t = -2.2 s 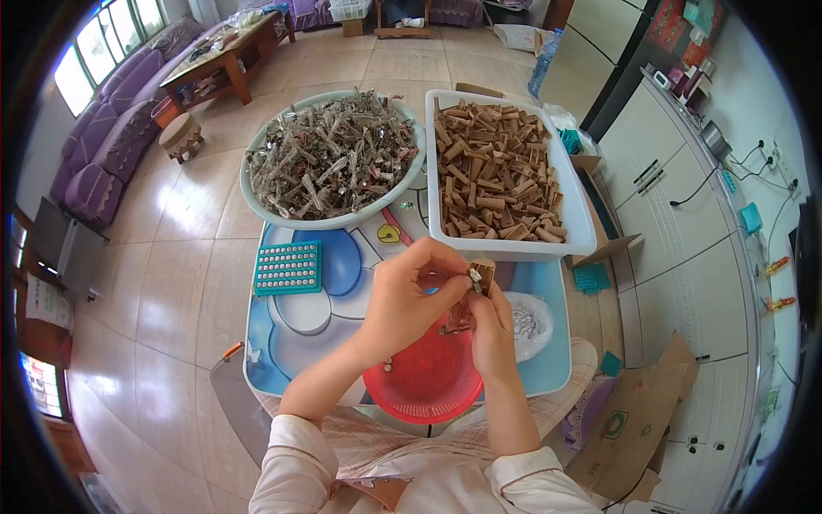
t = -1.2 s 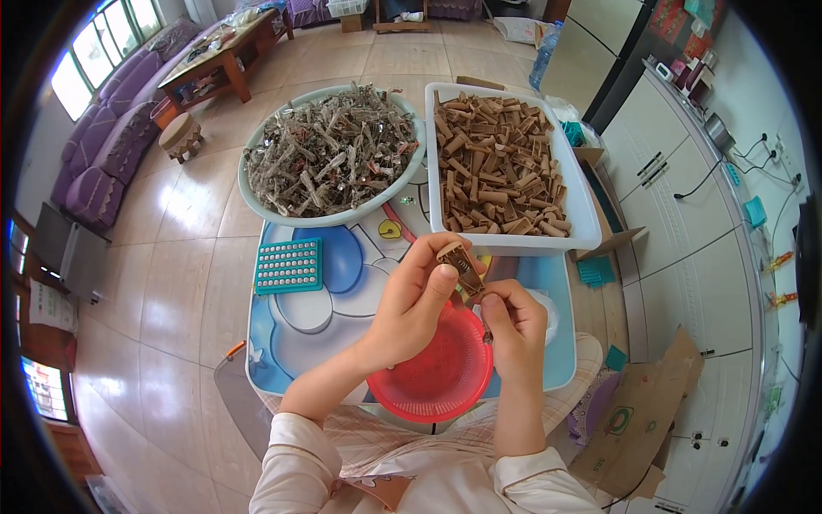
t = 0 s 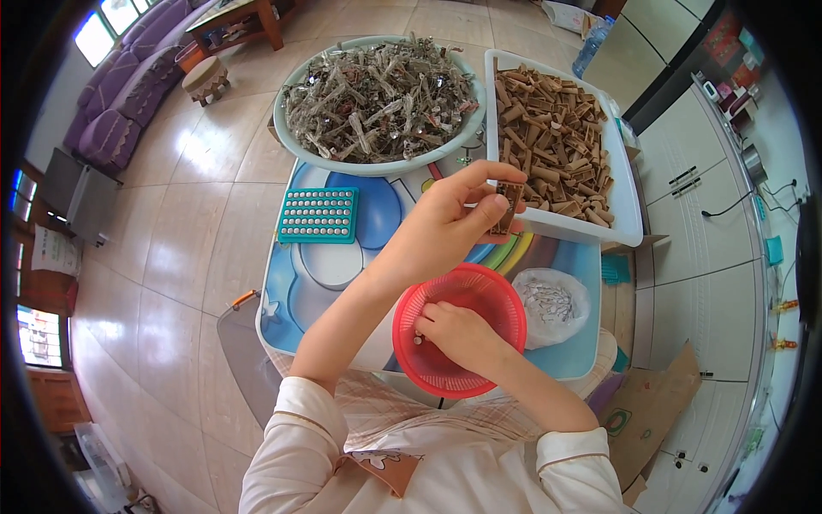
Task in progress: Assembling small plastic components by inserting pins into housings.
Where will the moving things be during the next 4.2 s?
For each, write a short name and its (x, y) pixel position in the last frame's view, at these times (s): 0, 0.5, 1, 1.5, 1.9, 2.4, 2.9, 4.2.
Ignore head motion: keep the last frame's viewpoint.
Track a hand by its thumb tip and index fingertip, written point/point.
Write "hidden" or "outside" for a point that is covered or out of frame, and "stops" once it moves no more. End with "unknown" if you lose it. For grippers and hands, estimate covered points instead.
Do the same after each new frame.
brown plastic housing half: (506, 208) (504, 222) (507, 236) (497, 213) (497, 215) (499, 220) (501, 236) (494, 228)
LED wire string module: (506, 209) (503, 224) (507, 238) (497, 213) (497, 215) (499, 220) (501, 237) (495, 225)
silver button battery: hidden (494, 284) (517, 226) hidden hidden hidden hidden hidden
silver button battery: (423, 330) (423, 330) (423, 330) (429, 335) (433, 338) (431, 332) (520, 235) hidden
left hand: (501, 195)/(518, 177) (502, 216)/(524, 198) (506, 236)/(525, 216) (496, 210)/(514, 194) (494, 213)/(515, 199) (498, 215)/(520, 199) (500, 235)/(522, 217) (487, 230)/(510, 213)
right hand: (431, 334)/(426, 329) (502, 290)/(506, 275) (523, 243)/(534, 237) (425, 342)/(424, 331) (442, 340)/(443, 331) (441, 339)/(441, 331) (525, 244)/(543, 233) (432, 340)/(431, 330)

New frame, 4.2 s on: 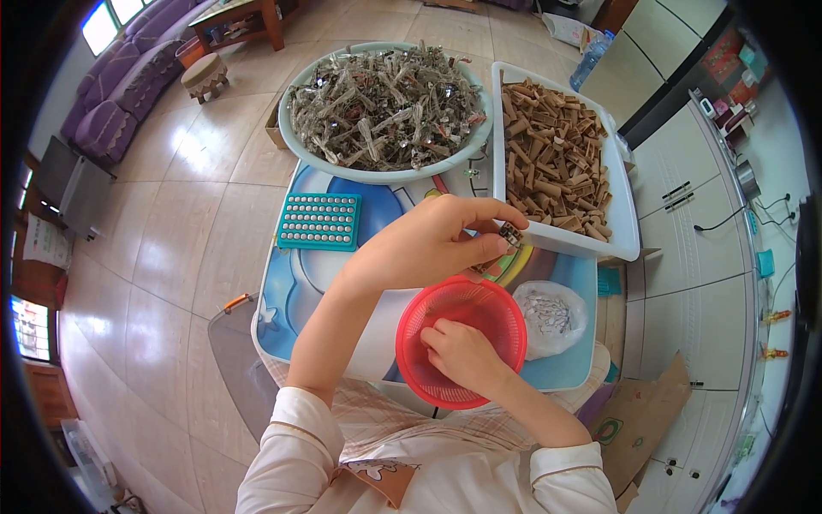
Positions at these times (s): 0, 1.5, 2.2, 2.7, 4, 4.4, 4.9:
brown plastic housing half: (505, 242) (514, 268) (496, 245) (503, 241) (503, 225) (504, 227) (500, 210)
LED wire string module: (506, 239) (515, 265) (496, 247) (503, 242) (503, 225) (505, 226) (500, 208)
left hand: (499, 244)/(520, 227) (512, 274)/(525, 259) (499, 240)/(515, 233) (507, 231)/(521, 224) (498, 205)/(519, 200) (500, 209)/(518, 203) (489, 191)/(503, 183)
right hand: (432, 350)/(432, 341) (514, 277)/(526, 238) (552, 214)/(553, 208) (565, 191)/(570, 180) (582, 180)/(579, 178) (555, 203)/(551, 180) (590, 199)/(600, 194)

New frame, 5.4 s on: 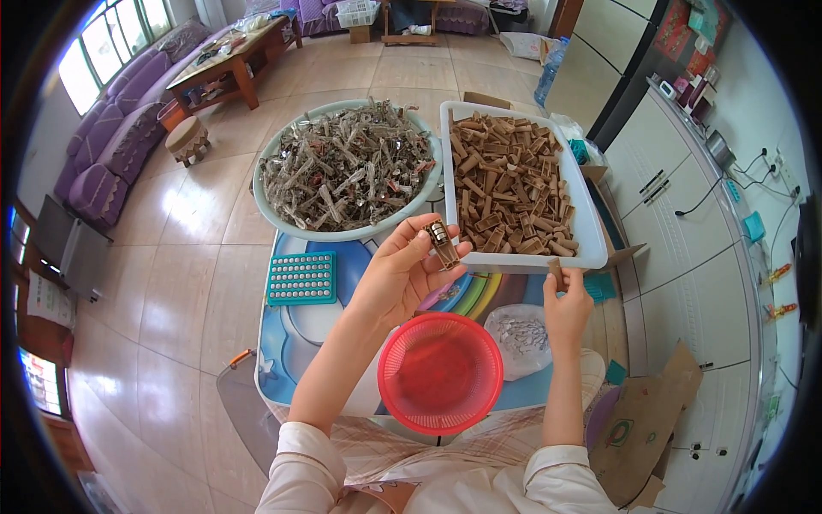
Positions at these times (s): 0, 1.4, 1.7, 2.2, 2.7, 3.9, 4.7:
brown plastic housing half: (442, 244) (484, 284) (487, 281) (482, 291) (494, 321) (495, 303) (496, 299)
brown plastic housing cover: (557, 274) (498, 287) (498, 284) (482, 299) (494, 328) (501, 302) (501, 297)
LED wire string module: (442, 244) hidden hidden hidden hidden (513, 337) (517, 333)
left hand: (423, 229)/(438, 216) (481, 298)/(484, 269) (486, 297)/(490, 267) (492, 311)/(498, 278) (504, 341)/(509, 305) (488, 285)/(496, 285) (490, 288)/(501, 284)
right hand: (552, 276)/(560, 273) (489, 301)/(504, 284) (490, 297)/(504, 278) (473, 314)/(481, 293) (478, 330)/(480, 308) (497, 331)/(505, 315) (497, 320)/(516, 329)

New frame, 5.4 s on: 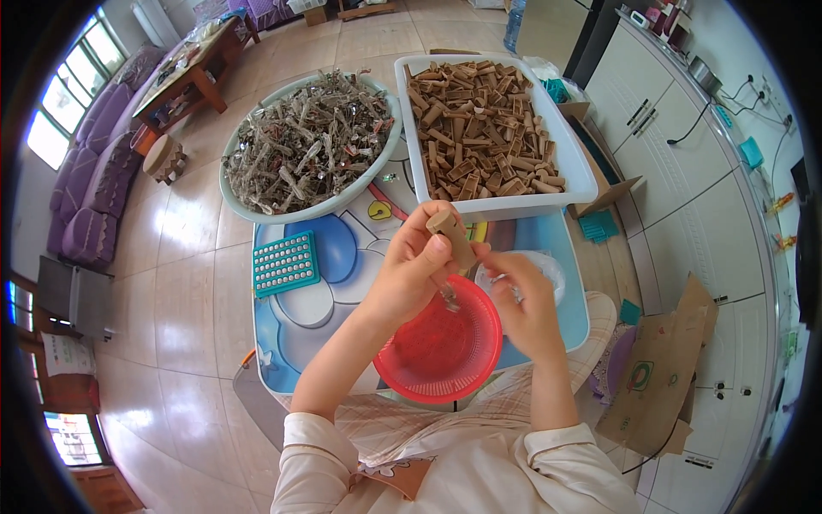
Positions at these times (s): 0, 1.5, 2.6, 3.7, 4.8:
brown plastic housing half: (450, 244) (446, 243) (463, 284) (473, 279) hidden
brown plastic housing cover: (455, 240) (451, 240) (470, 283) (478, 279) hidden
LED wire string module: (448, 296) (417, 314) (430, 342) hidden hidden
small white plastic pin: hidden (532, 272) (495, 265) hidden hidden
left hand: (441, 235)/(459, 214) (443, 233)/(470, 221) (455, 255)/(493, 249) (469, 260)/(493, 253) (163, 356)/(157, 348)
right hand: (495, 277)/(495, 264) (537, 277)/(536, 267) (502, 274)/(505, 268) (494, 269)/(499, 272) (550, 288)/(545, 282)

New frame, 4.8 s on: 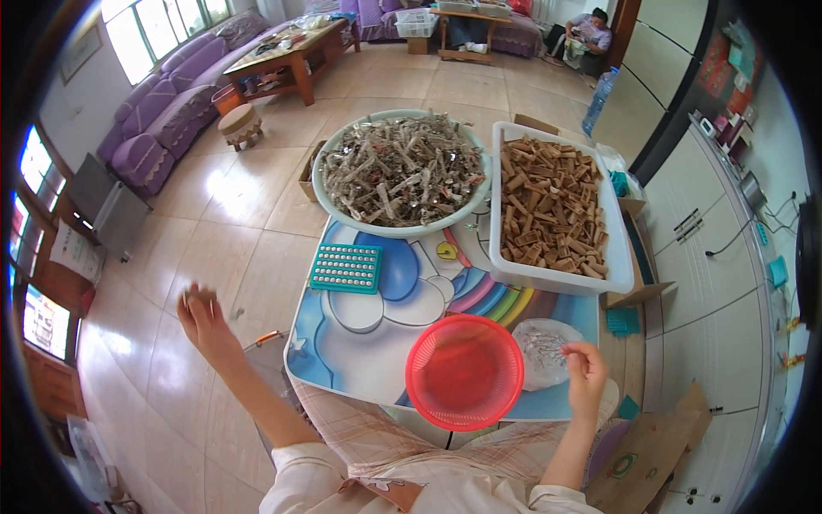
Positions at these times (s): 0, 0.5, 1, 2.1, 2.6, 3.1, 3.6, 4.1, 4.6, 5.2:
LED wire string module: hidden hidden hidden (393, 73) (449, 186) (509, 250) (523, 266) (528, 284) (527, 291) (536, 302)
brown plastic housing half: hidden hidden hidden hidden hidden (518, 241) (529, 262) (529, 277) (527, 285) (539, 296)
left hand: (200, 301)/(195, 291) (259, 382)/(255, 382) (388, 213)/(396, 197) (401, 75)/(403, 66) (447, 183)/(456, 166) (505, 254)/(500, 244) (518, 270)/(510, 262) (524, 282)/(519, 255) (529, 300)/(540, 275) (535, 309)/(548, 283)
right hand: (574, 356)/(571, 349) (575, 325)/(570, 323) (533, 236)/(530, 223) (530, 239)/(521, 229) (549, 213)/(548, 209) (525, 250)/(520, 233) (536, 279)/(513, 263) (534, 290)/(518, 275) (541, 295)/(512, 289) (551, 293)/(526, 307)

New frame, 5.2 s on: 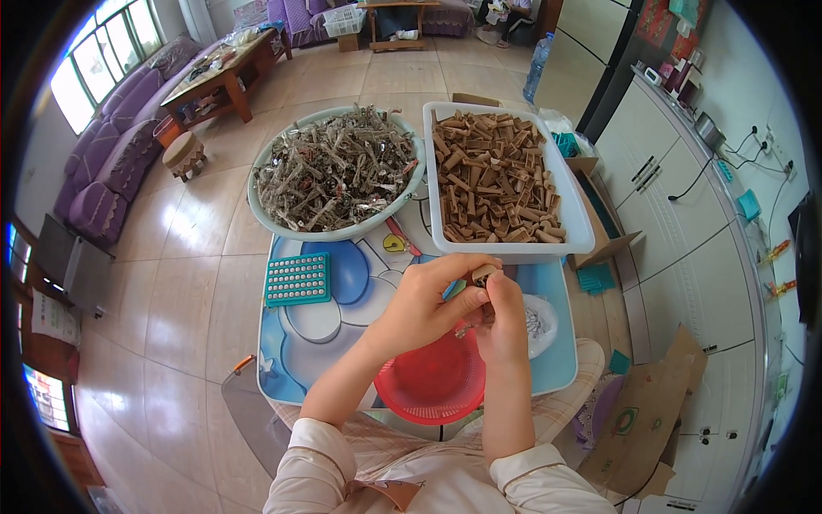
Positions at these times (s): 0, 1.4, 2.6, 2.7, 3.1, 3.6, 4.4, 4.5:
LED wire string module: (482, 283) (462, 278) (145, 292) (146, 291) (148, 295) (151, 287) (156, 272) (158, 270)
brown plastic housing half: (484, 276) (446, 262) (144, 292) (145, 291) (147, 296) (150, 287) (155, 273) (157, 270)
teal button battery tray: (297, 279) (297, 279) (284, 286) (290, 286) (324, 304) (323, 307) (433, 383) (430, 378)
teal button battery tray: hidden hidden hidden hidden (297, 329) (280, 332) stops
left hand: (482, 291)/(490, 261) (437, 257)/(445, 249) (137, 305)/(140, 288) stops
right hand: (496, 270)/(473, 290) (480, 281)/(478, 286) (304, 304)/(276, 274) (309, 306)/(279, 277) (345, 323)/(306, 296) (351, 331)/(304, 305) (435, 389)/(394, 366) (433, 386)/(399, 370)

